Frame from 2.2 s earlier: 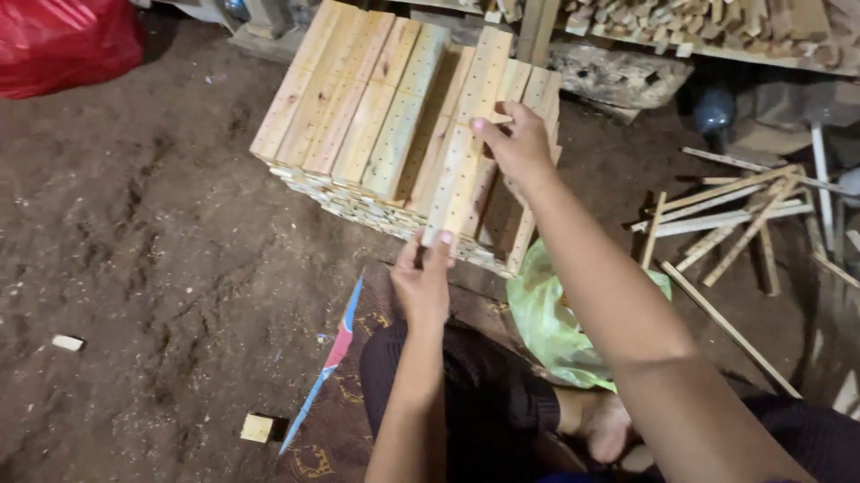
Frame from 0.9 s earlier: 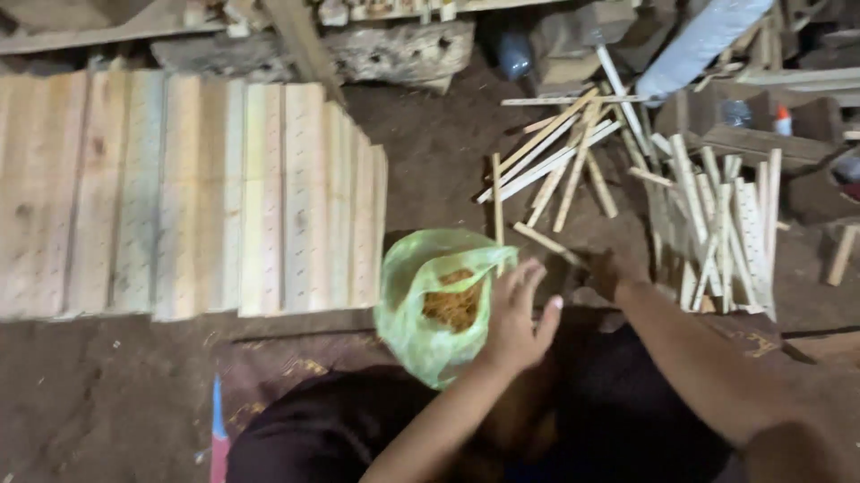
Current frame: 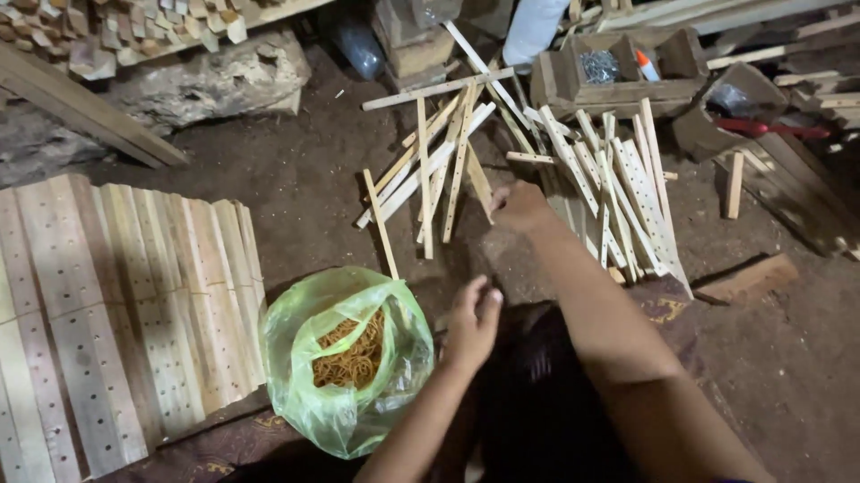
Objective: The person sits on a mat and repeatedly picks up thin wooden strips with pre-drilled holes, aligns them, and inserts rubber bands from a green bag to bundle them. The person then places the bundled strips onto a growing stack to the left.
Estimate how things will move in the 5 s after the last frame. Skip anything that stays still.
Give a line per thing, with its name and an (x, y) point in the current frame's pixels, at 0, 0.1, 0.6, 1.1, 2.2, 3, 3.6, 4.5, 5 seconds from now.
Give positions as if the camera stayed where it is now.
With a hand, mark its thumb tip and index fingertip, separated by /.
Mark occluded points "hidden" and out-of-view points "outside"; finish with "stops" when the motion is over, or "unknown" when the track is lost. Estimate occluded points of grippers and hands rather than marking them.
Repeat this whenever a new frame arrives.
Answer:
bundle of pale wooden strips: (484, 190) (476, 212) (494, 288) (489, 306) (468, 302) (495, 323) (465, 287) (453, 302) (427, 313)
heap of loose wooden strips: (607, 195) (607, 195) (618, 196) (560, 189) (502, 187) (505, 213) stops
left hand: (497, 294)/(484, 278) (478, 269)/(473, 266) (503, 319)/(490, 311) (496, 343)/(504, 346) (481, 334)/(466, 318) (497, 373)/(496, 356) (474, 345)/(469, 324) (485, 351)/(473, 334) (462, 351)/(453, 342)
right hand: (495, 222)/(493, 218) (495, 260)/(494, 250) (581, 221)/(644, 168) (549, 217)/(571, 155) (502, 194)/(526, 182) (581, 219)/(599, 218) (556, 197)/(566, 198) (450, 306)/(459, 287) (545, 232)/(553, 223)

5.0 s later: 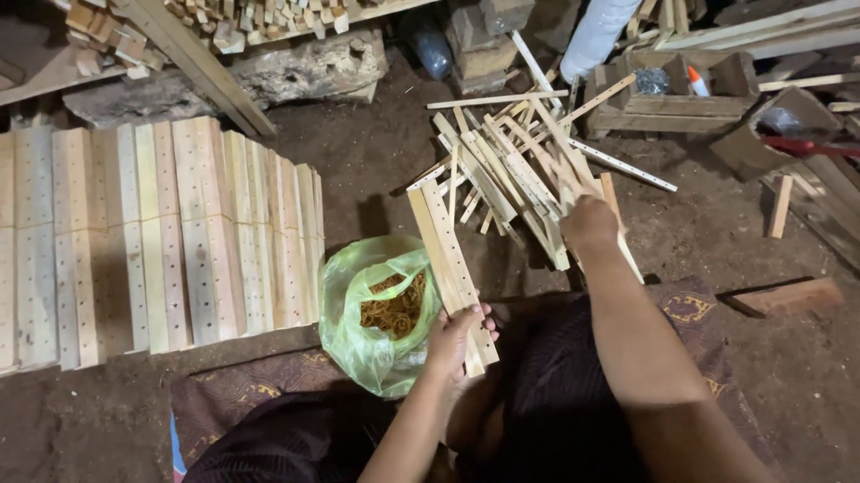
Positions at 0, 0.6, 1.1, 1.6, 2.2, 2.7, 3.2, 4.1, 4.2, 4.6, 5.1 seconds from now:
bundle of pale wooden strips: (453, 275) (425, 273) (421, 278) (424, 284) (416, 289) (401, 297) (362, 321) (350, 349) (350, 349) (341, 360) (339, 352)
left hand: (481, 307)/(474, 302) (433, 302)/(443, 301) (441, 296)/(445, 299) (439, 299)/(443, 300) (430, 305)/(440, 305) (423, 321)/(419, 312) (409, 365)/(408, 339) (371, 357)/(365, 325) (371, 357)/(367, 326) (364, 345)/(356, 322) (359, 342)/(350, 327)
right hand: (570, 220)/(580, 213) (466, 329)/(463, 312) (471, 293)/(475, 291) (512, 214)/(519, 208) (488, 224)/(499, 226) (453, 384)/(455, 372) (439, 416)/(428, 373) (421, 432)/(413, 392) (422, 433)/(413, 394) (429, 397)/(401, 406) (436, 364)/(410, 369)

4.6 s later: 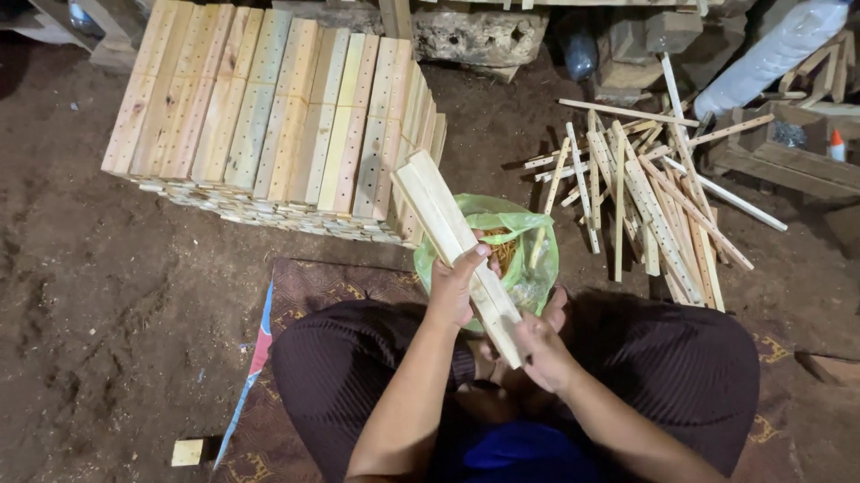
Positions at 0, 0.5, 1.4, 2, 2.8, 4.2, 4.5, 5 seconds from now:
bundle of pale wooden strips: (461, 258) (453, 255) (475, 294) (471, 291) (474, 289) (483, 294) (502, 312) (508, 309)
orange rubber band: hidden hidden hidden (513, 270) (501, 278) (510, 265) (533, 234) (531, 264)
left hand: (487, 249)/(479, 233) (480, 247)/(470, 237) (491, 281)/(487, 278) (489, 275)/(487, 270) (492, 279)/(487, 273) (509, 298)/(501, 301) (514, 330)/(510, 334) (517, 329)/(514, 335)
right hand: (529, 307)/(496, 312) (535, 288)/(500, 293) (519, 278)/(521, 279) (514, 264)/(514, 264) (502, 276)/(503, 269) (510, 264)/(526, 262) (516, 256)/(533, 220) (550, 233)/(530, 224)

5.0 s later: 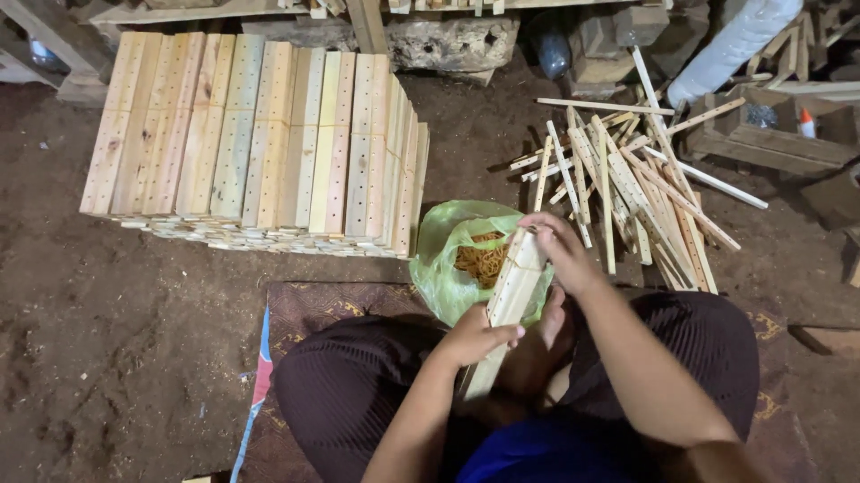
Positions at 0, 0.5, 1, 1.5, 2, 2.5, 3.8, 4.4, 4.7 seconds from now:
bundle of pale wooden strips: (503, 311) (494, 312) (475, 291) (504, 299) (512, 292) (529, 253) (534, 235) (516, 223) (451, 149)
orange rubber band: (521, 264) (501, 253) (475, 278) (518, 218) (542, 221) (563, 224) (536, 221) (516, 214) (445, 137)
left hand: (514, 331)/(512, 336) (512, 323)/(508, 335) (493, 283)/(487, 284) (514, 327)/(511, 326) (484, 280)/(513, 286) (437, 282)/(453, 294) (457, 285)/(471, 296) (456, 280)/(471, 290) (431, 262)/(408, 251)
right hand: (537, 232)/(516, 225) (513, 256)/(513, 254) (551, 246)/(552, 255) (516, 224)/(528, 198) (549, 183)/(560, 172) (600, 178)/(599, 174) (561, 184)/(548, 189) (524, 204)/(529, 212) (445, 129)/(464, 121)

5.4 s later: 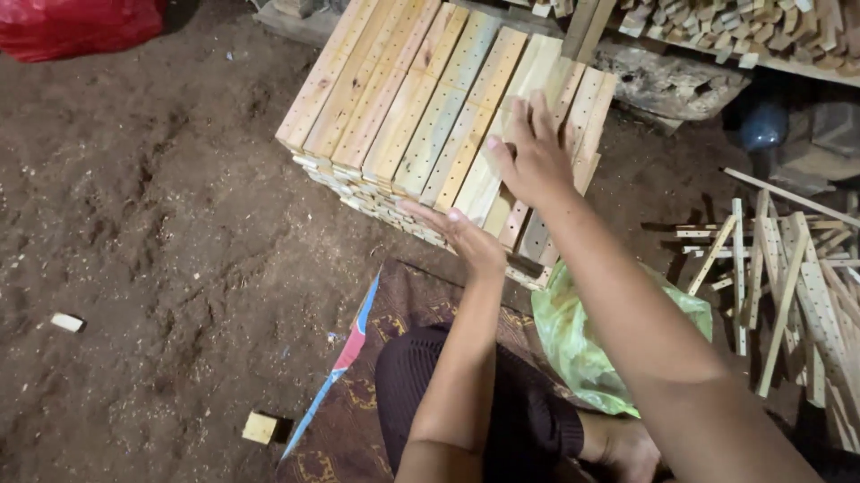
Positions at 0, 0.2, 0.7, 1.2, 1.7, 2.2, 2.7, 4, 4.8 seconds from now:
bundle of pale wooden strips: (508, 130) (507, 131) (518, 149) stops
bunch of drilled wooden strips: hidden hidden hidden hidden hidden hidden outside (718, 331) (747, 358)
heap of loose wooden strips: (793, 288) (793, 288) (793, 288) (793, 288) (823, 315) (826, 306) (828, 315) stops
orange rubber band: (585, 168) (569, 157) (528, 132) stops
left hand: (442, 213)/(401, 206) (447, 217)/(406, 200) (438, 233)/(407, 201) (652, 357)/(617, 278) (834, 447)/(835, 399) (776, 395)/(782, 352) (807, 369)/(782, 345) (755, 353)/(732, 335) (754, 360)/(747, 358)
right hand: (495, 132)/(519, 96) (490, 139)/(514, 100) (588, 161)/(615, 118) outside (824, 404)/(843, 391) (839, 368)/(856, 370) outside (833, 417)/(837, 423) outside

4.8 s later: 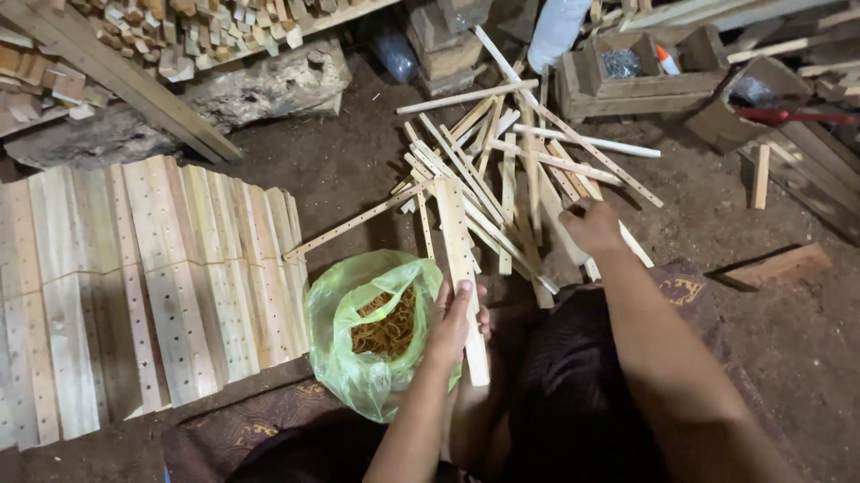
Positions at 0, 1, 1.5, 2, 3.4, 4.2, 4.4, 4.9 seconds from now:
bunch of drilled wooden strips: (462, 279) (454, 273) (457, 284) (442, 283) (382, 366) (349, 369) (343, 368) (324, 381)
left hand: (463, 281)/(467, 276) (468, 283)/(451, 279) (469, 295)/(453, 292) (445, 285)/(442, 288) (399, 396)/(391, 372) (369, 371)/(364, 353) (371, 371)/(364, 357) (366, 384)/(357, 357)
right hand: (566, 219)/(570, 217) (504, 273)/(505, 269) (523, 256)/(528, 245) (591, 227)/(604, 235) (432, 428)/(430, 370) (495, 352)/(448, 368) (472, 361)/(441, 372) (410, 468)/(401, 399)

